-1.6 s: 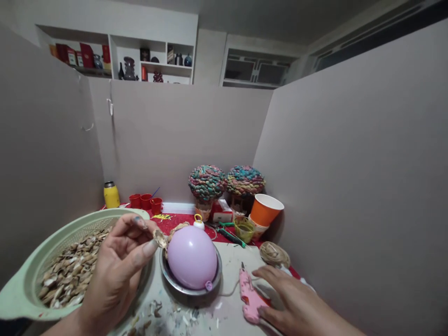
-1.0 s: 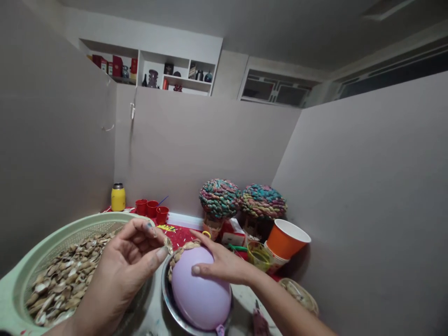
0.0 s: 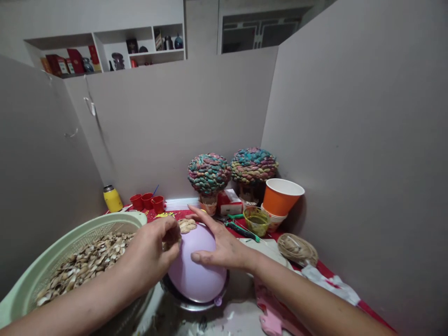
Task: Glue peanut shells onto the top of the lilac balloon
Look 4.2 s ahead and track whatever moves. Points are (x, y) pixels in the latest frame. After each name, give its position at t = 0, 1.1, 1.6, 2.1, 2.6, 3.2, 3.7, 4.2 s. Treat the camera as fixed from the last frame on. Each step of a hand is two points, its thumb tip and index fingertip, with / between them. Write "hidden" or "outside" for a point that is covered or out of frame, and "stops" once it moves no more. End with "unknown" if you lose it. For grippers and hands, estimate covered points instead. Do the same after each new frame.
lilac balloon with glued shells: (197, 262) (195, 259) (189, 256) (189, 264) (189, 268) (191, 266) stops
left hand: (174, 243)/(179, 245) (173, 229)/(178, 229) (181, 231)/(186, 218) (185, 239)/(195, 225) (185, 242)/(193, 229) stops
right hand: (193, 260)/(188, 206) (194, 258)/(192, 203) (196, 268)/(193, 214) (196, 257)/(191, 259) (196, 260)/(191, 261) (195, 258)/(191, 259) (204, 272)/(195, 268) (200, 269)/(191, 265)

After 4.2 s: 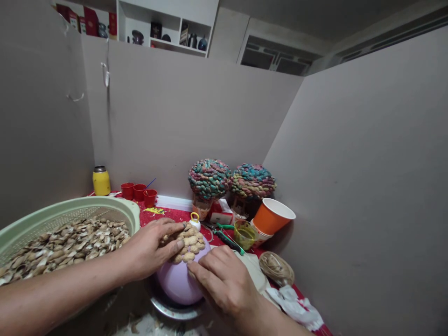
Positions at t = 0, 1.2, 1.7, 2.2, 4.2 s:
lilac balloon with glued shells: (183, 268) (181, 265) (177, 261) (177, 261) (181, 268)
pink hot glue gun: (250, 324) (250, 324) (250, 324) (250, 324) (233, 251)
left hand: (183, 242)/(190, 229) (187, 231)/(184, 214) unknown
right hand: (197, 273)/(186, 267) (267, 331)/outside outside outside/(267, 325) (216, 253)/(207, 246)

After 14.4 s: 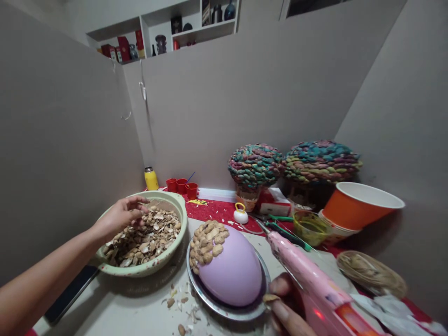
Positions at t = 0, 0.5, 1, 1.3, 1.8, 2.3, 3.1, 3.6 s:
pink hot glue gun: hidden hidden hidden (321, 305) (324, 295) (307, 304) (315, 298) outside
peanut shell: hidden hidden hidden (275, 316) (266, 305) (266, 314) (271, 324) (267, 329)
left hand: (151, 213)/(149, 204) (142, 189)/(153, 200) (175, 226)/(169, 221) (281, 320)/(262, 308) (265, 306)/(252, 289) (271, 322)/(251, 295) (271, 330)/(250, 296) (257, 316)/(232, 283)

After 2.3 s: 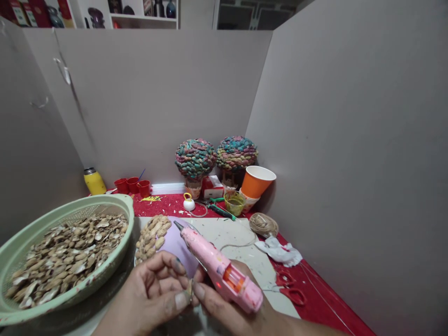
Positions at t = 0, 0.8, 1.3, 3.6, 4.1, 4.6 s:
pink hot glue gun: (218, 268) (222, 261) (244, 286) hidden hidden (224, 279)
peanut shell: (190, 290) (192, 298) (185, 306) (148, 236) (167, 264) (192, 299)
left hand: (191, 296)/(182, 278) (188, 304)/(180, 279) (174, 299)/(162, 275) (149, 237)/(149, 239) unknown
right hand: (195, 287)/(197, 295) (201, 292)/(199, 305) (197, 282)/(196, 284) unknown

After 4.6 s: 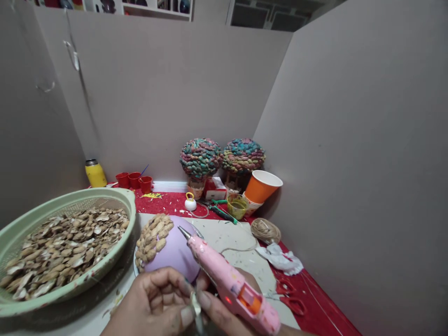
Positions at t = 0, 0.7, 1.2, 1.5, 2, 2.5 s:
pink hot glue gun: (230, 285) (221, 289) (214, 305) (219, 309) (241, 294) (231, 298)
peanut shell: (195, 303) (191, 299) (186, 305) (187, 305) (185, 301) (189, 303)
right hand: (197, 291)/(198, 298) (196, 298)/(205, 308) (193, 317)/(205, 319) (188, 330)/(199, 319) (202, 302)/(203, 312) (195, 309)/(194, 301)

